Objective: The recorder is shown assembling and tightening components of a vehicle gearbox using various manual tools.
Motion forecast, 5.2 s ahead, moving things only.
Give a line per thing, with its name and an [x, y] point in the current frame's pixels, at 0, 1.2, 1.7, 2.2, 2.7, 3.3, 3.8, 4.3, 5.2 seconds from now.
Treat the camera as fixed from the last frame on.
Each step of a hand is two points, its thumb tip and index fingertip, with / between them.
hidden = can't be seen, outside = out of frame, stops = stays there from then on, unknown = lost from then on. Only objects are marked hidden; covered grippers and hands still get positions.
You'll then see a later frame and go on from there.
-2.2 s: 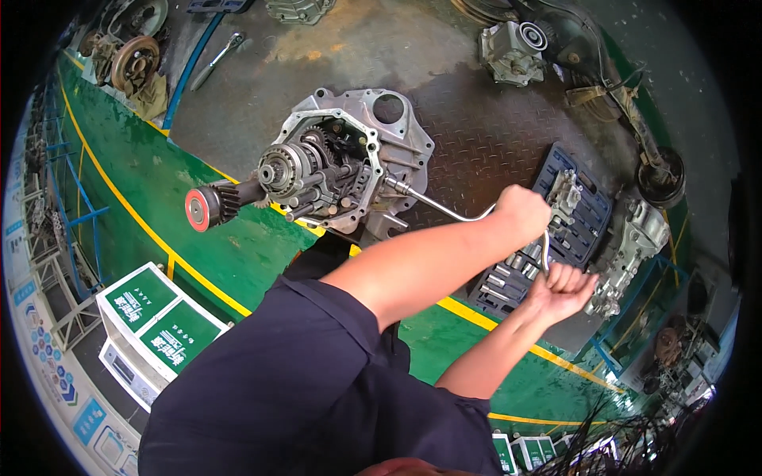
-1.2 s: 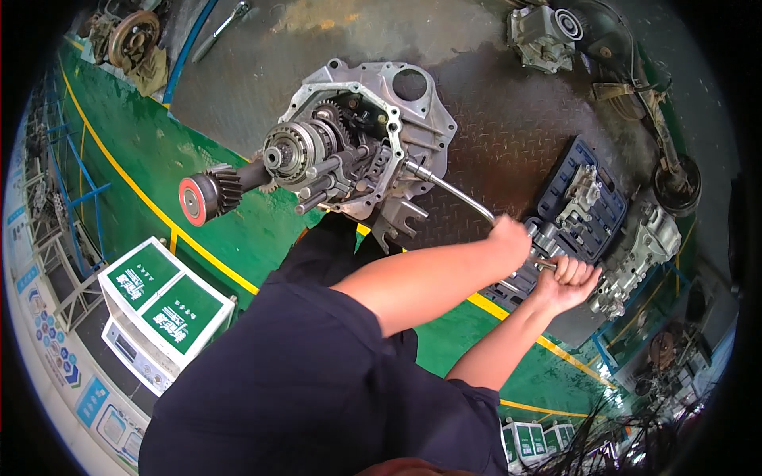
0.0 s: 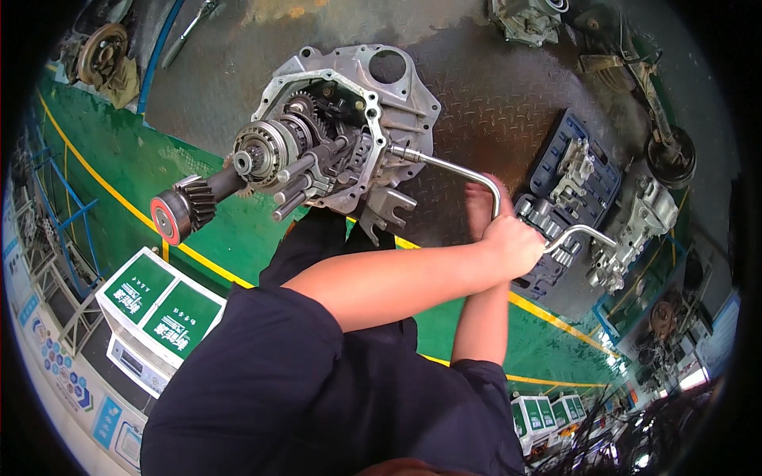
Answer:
chrome speed handle wrench: [502, 226] [440, 337] [421, 332] [418, 332] [491, 323] [468, 256] [489, 206] [485, 196] [477, 192]
small dark bolt: hidden [505, 263] [490, 230] [464, 228] [481, 237] [481, 237] hidden hidden hidden
left hand: [523, 248]/[519, 248] [456, 366]/[444, 356] [434, 354]/[423, 347] [436, 352]/[421, 347] [512, 355]/[508, 351] [501, 288]/[491, 282] [528, 231]/[519, 225] [532, 219]/[525, 213] [519, 210]/[511, 204]
right hand: [488, 191]/[483, 177] [499, 259]/[504, 256] [483, 229]/[487, 222] [453, 243]/[461, 231] [600, 361]/[573, 367] [575, 273]/[552, 290] [570, 227]/[558, 244] [570, 217]/[560, 226] [551, 204]/[557, 215]

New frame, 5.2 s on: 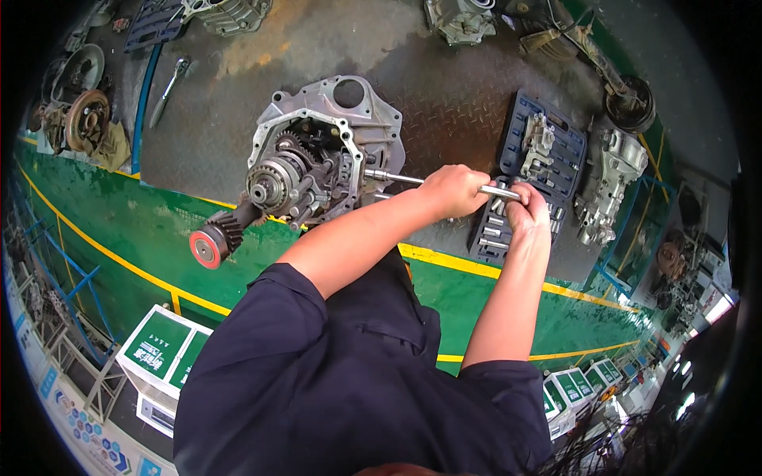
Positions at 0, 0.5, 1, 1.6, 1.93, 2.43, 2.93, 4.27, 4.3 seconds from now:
chrome speed handle wrench: [452, 186] [453, 186] [453, 184] [456, 187] [453, 182] [448, 196] [459, 175] [469, 162] [474, 153]
left hand: [490, 191]/[483, 188] [492, 191]/[483, 189] [486, 193]/[482, 187] [484, 195]/[477, 190] [477, 198]/[473, 198] [463, 218]/[460, 212] [471, 176]/[468, 178] [493, 175]/[486, 173] [494, 159]/[486, 157]
right hand: [521, 180]/[529, 188] [523, 179]/[529, 182] [529, 207]/[549, 199] [529, 181]/[523, 198] [527, 194]/[520, 201] [558, 211]/[546, 203] [563, 196]/[550, 216] [569, 168]/[561, 193] [566, 175]/[557, 198]

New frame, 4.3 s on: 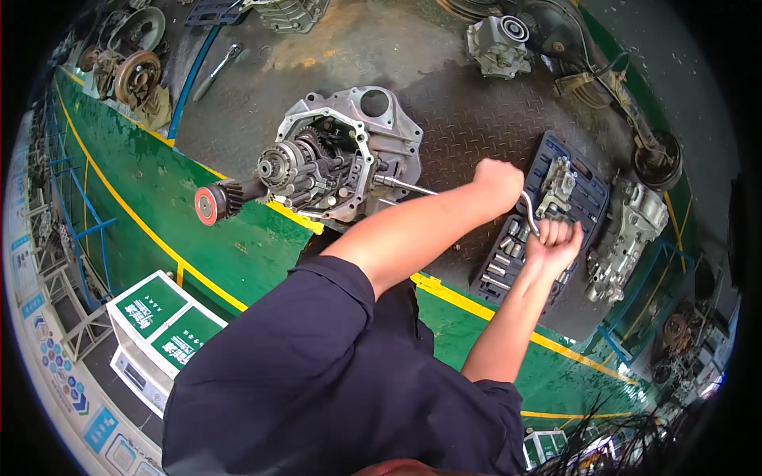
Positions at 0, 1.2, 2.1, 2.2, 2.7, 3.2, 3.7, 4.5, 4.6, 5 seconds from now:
chrome speed handle wrench: [491, 186] [472, 236] [470, 281] [468, 304] [439, 348] [434, 343] [439, 335] [470, 242] [472, 238] [477, 231]
small dark bolt: hidden hidden [395, 181] [400, 179] [424, 203] [444, 235] [464, 268] hidden hidden hidden
left hand: [510, 195]/[502, 192] [500, 256]/[490, 252] [494, 311]/[489, 297] [480, 328]/[473, 316] [464, 372]/[449, 364] [454, 357]/[437, 354] [450, 352]/[451, 345] [499, 256]/[490, 252] [502, 250]/[493, 246] [506, 244]/[499, 238]
right hand: [580, 222]/[566, 245] [585, 203]/[570, 225] [413, 173]/[402, 174] [406, 179]/[401, 175] [419, 202]/[426, 193] [443, 232]/[449, 229] [491, 271]/[490, 268] [582, 276]/[557, 295] [583, 262]/[562, 282] [584, 247]/[567, 268]

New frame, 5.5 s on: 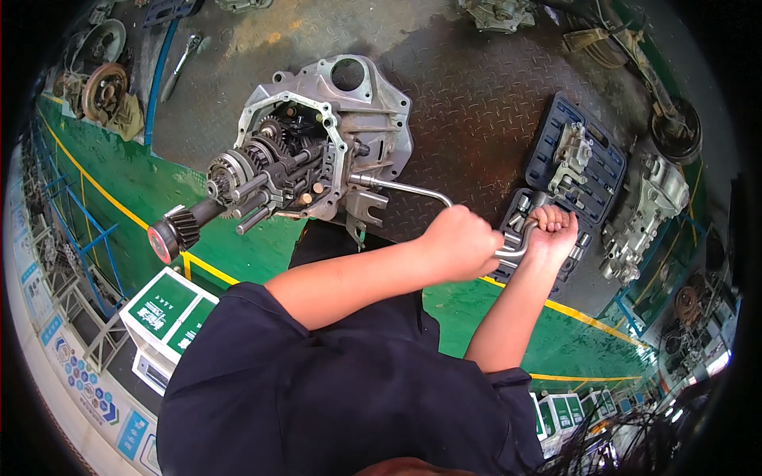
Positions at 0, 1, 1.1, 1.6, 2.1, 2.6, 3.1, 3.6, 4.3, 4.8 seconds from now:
chrome speed handle wrench: [462, 228] [490, 198] [476, 245] [473, 238] [466, 251] [469, 243] [468, 237] [448, 118] [209, 332] [221, 326]
left hand: [486, 260]/[477, 250] [520, 197]/[516, 189] [497, 257]/[495, 249] [502, 261]/[502, 253] [499, 264]/[491, 256] [496, 258]/[492, 251] [490, 243]/[486, 239] [488, 124]/[474, 95] [224, 336]/[221, 339] [231, 320]/[228, 331]
right hand: [574, 209]/[566, 227] [596, 227]/[581, 249] [588, 213]/[577, 234] [607, 209]/[589, 239] [615, 205]/[595, 237] [613, 203]/[592, 234] [609, 221]/[585, 250] [441, 168]/[432, 168] [486, 206]/[492, 197] [474, 212]/[478, 209]

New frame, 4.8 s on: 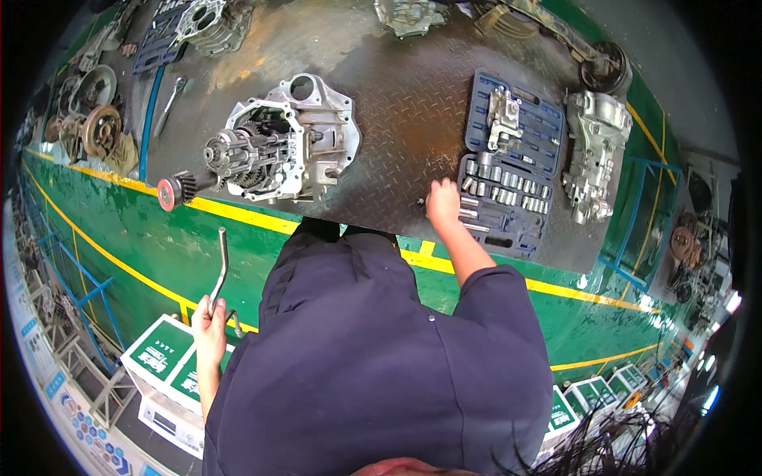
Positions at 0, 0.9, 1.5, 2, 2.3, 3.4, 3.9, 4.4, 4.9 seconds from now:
chrome speed handle wrench: [213, 307] [221, 288] [219, 292] [364, 168] [362, 153] [280, 283] [201, 119] [205, 68] [218, 46]
left hand: [223, 301]/[220, 312] [235, 283]/[223, 294] [183, 267]/[182, 245] [186, 189]/[177, 172] [196, 171]/[195, 168] [165, 164]/[157, 155] [220, 229]/[222, 224] [227, 219]/[229, 212] [119, 58]/[122, 56]
right hand: [434, 193]/[437, 190] [332, 235]/[332, 220] [249, 228]/[241, 243] [359, 153]/[373, 166] [349, 148]/[359, 153] [266, 247]/[284, 260] [175, 43]/[208, 108] [165, 30]/[204, 37] [197, 36]/[222, 43]

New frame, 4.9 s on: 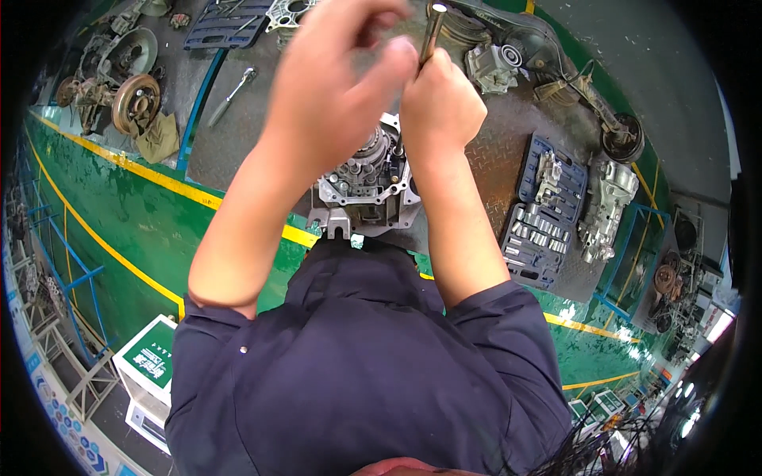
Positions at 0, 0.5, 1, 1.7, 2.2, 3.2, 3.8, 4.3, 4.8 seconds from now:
chrome speed handle wrench: [429, 77] [430, 94] [440, 88] [451, 76] [475, 84] [440, 76] [412, 83] [418, 78] [419, 75]
left hand: [403, 38]/[399, 36] [500, 10]/[455, 41] outside/[452, 18] [443, 0]/[415, 29] [458, 1]/[433, 23] [444, 3]/[416, 43] outside outside outside
right hand: [408, 52]/[430, 75] [418, 69]/[433, 92] [418, 58]/[431, 70] [435, 60]/[445, 75] [515, 181]/[531, 159] [483, 10]/outside [396, 110]/[390, 103] [400, 104]/[394, 104] [402, 96]/[396, 99]

